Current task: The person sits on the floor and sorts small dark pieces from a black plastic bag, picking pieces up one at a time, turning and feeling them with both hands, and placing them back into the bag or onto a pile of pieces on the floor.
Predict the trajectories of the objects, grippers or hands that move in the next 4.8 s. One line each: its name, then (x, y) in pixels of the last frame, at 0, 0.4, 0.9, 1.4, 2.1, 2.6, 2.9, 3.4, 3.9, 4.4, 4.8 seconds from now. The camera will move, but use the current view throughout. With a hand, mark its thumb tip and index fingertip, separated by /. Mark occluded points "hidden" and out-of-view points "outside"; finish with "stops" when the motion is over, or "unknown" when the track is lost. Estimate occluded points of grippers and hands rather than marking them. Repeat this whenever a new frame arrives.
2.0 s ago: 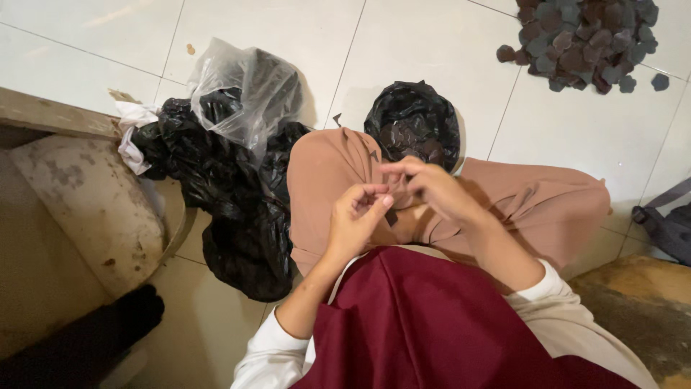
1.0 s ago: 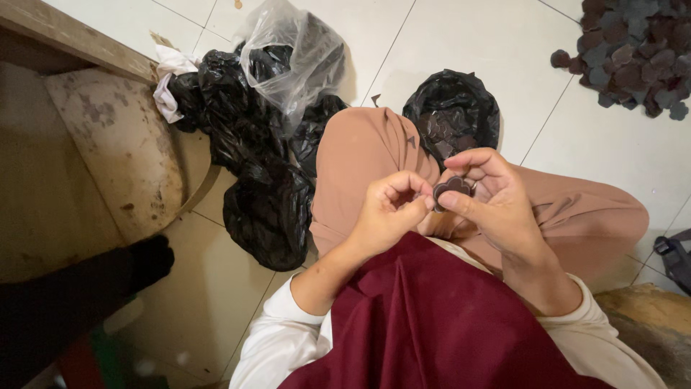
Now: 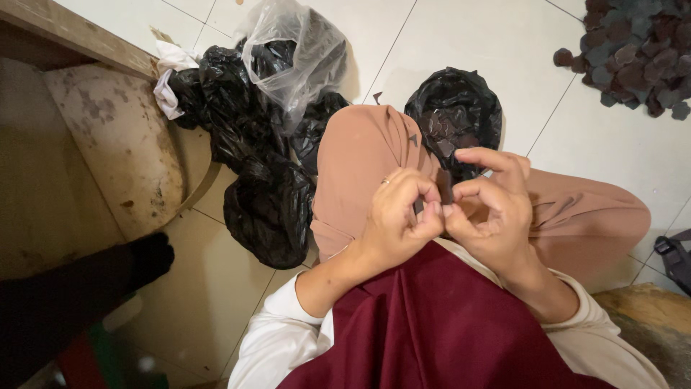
small black plastic bag: (453, 115) (453, 115) (453, 115) (453, 115) (453, 115) (453, 115) (453, 115) (453, 115) (453, 115) (459, 121) (463, 97)
dark flower-shaped piece: (445, 194) (446, 185) (442, 177) (413, 151) (430, 190) (408, 208) (409, 209) (448, 180) hidden hidden hidden
left hand: (434, 204)/(428, 201) (437, 203)/(433, 185) (425, 184)/(428, 177) (397, 160)/(399, 151) (420, 193)/(425, 189) (409, 206)/(406, 203) (398, 209)/(397, 206) (390, 210)/(387, 178) (378, 241)/(363, 175) (377, 239)/(363, 174) (381, 230)/(364, 170)
right hand: (448, 207)/(456, 202) (448, 199)/(451, 197) (440, 192)/(446, 177) (510, 92)/outside (427, 192)/(409, 159) (407, 211)/(398, 176) (435, 188)/(426, 170) (457, 180)/(451, 174) (459, 136)/(455, 125) (428, 138)/(420, 123) (467, 116)/(472, 103)

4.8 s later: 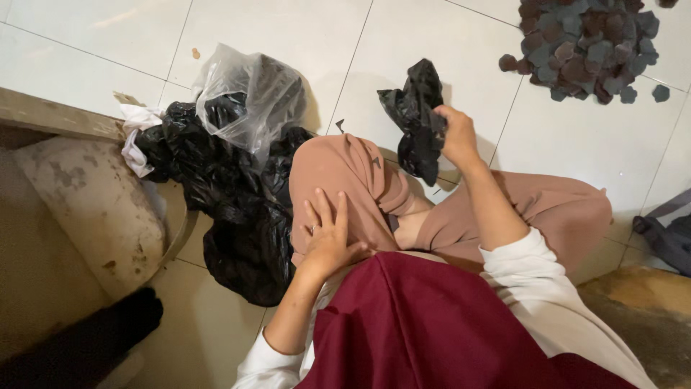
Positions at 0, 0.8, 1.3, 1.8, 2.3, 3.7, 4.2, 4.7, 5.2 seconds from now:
small black plastic bag: (417, 117) (390, 116) stops
dark flower-shaped piece: (438, 125) (414, 156) (414, 183) (398, 170) (400, 175) (403, 182) (401, 177) (396, 179) (398, 186)
left hand: (366, 250)/(341, 194) (389, 175)/(381, 160) (394, 191)/(396, 187) (397, 191)/(389, 187) (399, 198)/(397, 188) (393, 196)/(387, 193) (392, 196)/(385, 189) (394, 196)/(391, 194) (393, 200)/(385, 193)
right hand: (430, 129)/(433, 116) (420, 155)/(413, 133) (424, 181)/(415, 157) (409, 194)/(414, 180) (414, 193)/(419, 186) (410, 192)/(412, 191) (405, 189)/(411, 185) (406, 197)/(405, 193) (407, 192)/(408, 186)

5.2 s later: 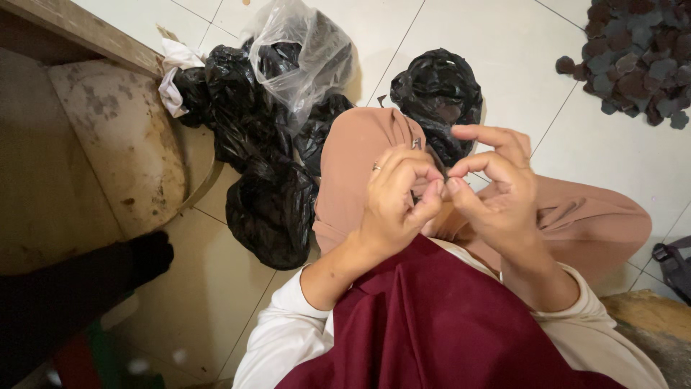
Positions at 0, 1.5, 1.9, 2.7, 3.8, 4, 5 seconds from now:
dark flower-shaped piece: (444, 173) (416, 180) (523, 103) hidden hidden hidden hidden
left hand: (437, 186)/(430, 177) (399, 180)/(396, 177) (372, 224)/(358, 165) (372, 233)/(357, 164) (442, 215)/(443, 188) (496, 237)/(485, 213) (520, 237)/(520, 237)
right hand: (450, 181)/(453, 175) (422, 184)/(411, 171) (526, 101)/(522, 101) (430, 133)/(415, 116) (466, 96)/(466, 89) (468, 86)/(463, 78) outside

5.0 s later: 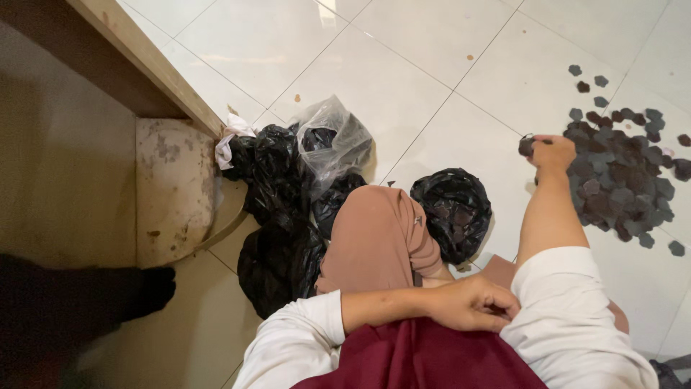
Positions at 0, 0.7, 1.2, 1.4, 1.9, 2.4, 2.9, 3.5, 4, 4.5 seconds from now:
small black plastic bag: (452, 212) (452, 212) (452, 212) (452, 212) (468, 209) (472, 186) stops
dark flower-shaped piece: (527, 146) (463, 216) (458, 224) (463, 219) (476, 204) (477, 190) (472, 194) (477, 193) (486, 195) (488, 195)
left hand: (508, 329)/(508, 329) (413, 288)/(426, 271) (411, 256)/(417, 238) (422, 228)/(426, 208) (413, 204)/(432, 179) (465, 178)/(466, 172) (464, 188)/(466, 187) (468, 189)/(469, 191) (470, 192)/(470, 195) (472, 194)/(472, 196)
right hand: (531, 138)/(531, 131) (472, 213)/(470, 209) (466, 221)/(463, 215) (463, 220)/(462, 215) (472, 204)/(472, 200) (482, 189)/(483, 184) (487, 198)/(487, 190) (481, 193)/(485, 187) (482, 195)/(491, 182) (483, 194)/(493, 179)

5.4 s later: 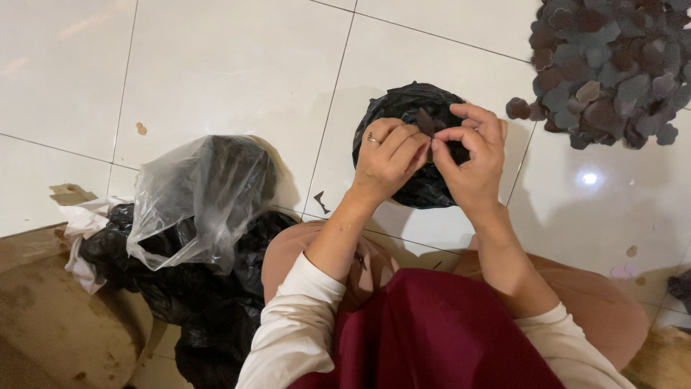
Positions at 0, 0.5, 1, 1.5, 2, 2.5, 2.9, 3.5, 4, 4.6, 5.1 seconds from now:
dark flower-shaped piece: (428, 123) (435, 133) (436, 131) (439, 123) (437, 130) (434, 139) hidden hidden hidden hidden hidden
left hand: (425, 139)/(423, 137) (431, 141)/(426, 137) (424, 132)/(430, 133) (425, 137)/(429, 129) (419, 129)/(424, 127) (421, 133)/(422, 132) (419, 137)/(416, 123) (405, 158)/(402, 119) (406, 153)/(412, 116) (409, 140)/(411, 116) (421, 133)/(420, 120)
right hand: (435, 144)/(439, 140) (439, 143)/(445, 141) (443, 142)/(443, 142) (439, 135)/(444, 132) (455, 129)/(458, 129) (452, 138)/(444, 127) (567, 109)/(607, 79) (433, 154)/(437, 125) (434, 157)/(431, 136) (435, 147)/(427, 133) (442, 141)/(450, 125)

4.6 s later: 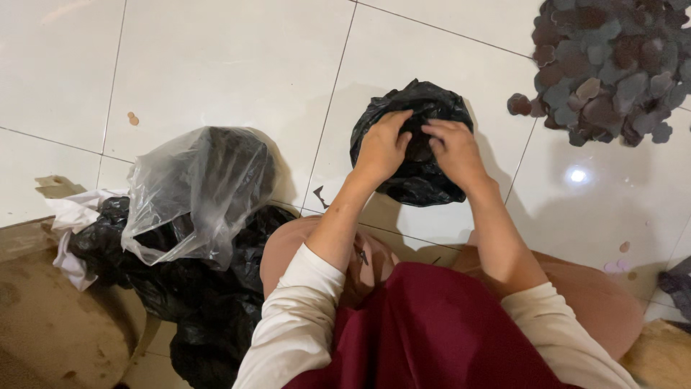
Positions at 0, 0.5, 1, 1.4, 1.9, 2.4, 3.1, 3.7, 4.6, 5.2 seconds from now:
dark flower-shaped piece: hidden (425, 132) (435, 126) (440, 124) (442, 119) (443, 121) (440, 133) (445, 122) hidden hidden
left hand: (408, 135)/(409, 110) (420, 127)/(419, 115) (430, 132)/(427, 127) (432, 133)/(434, 127) (432, 134)/(429, 127) (431, 134)/(429, 131) (428, 136)/(427, 134) (423, 127)/(423, 124) (337, 92)/(331, 71) (361, 85)/(360, 67)
right hand: (433, 142)/(425, 127) (442, 136)/(450, 120) (444, 133)/(460, 116) (442, 135)/(459, 120) (439, 133)/(455, 131) (441, 138)/(462, 131) (456, 127)/(452, 124) (478, 117)/(474, 116) (395, 166)/(392, 151) (347, 212)/(341, 207)

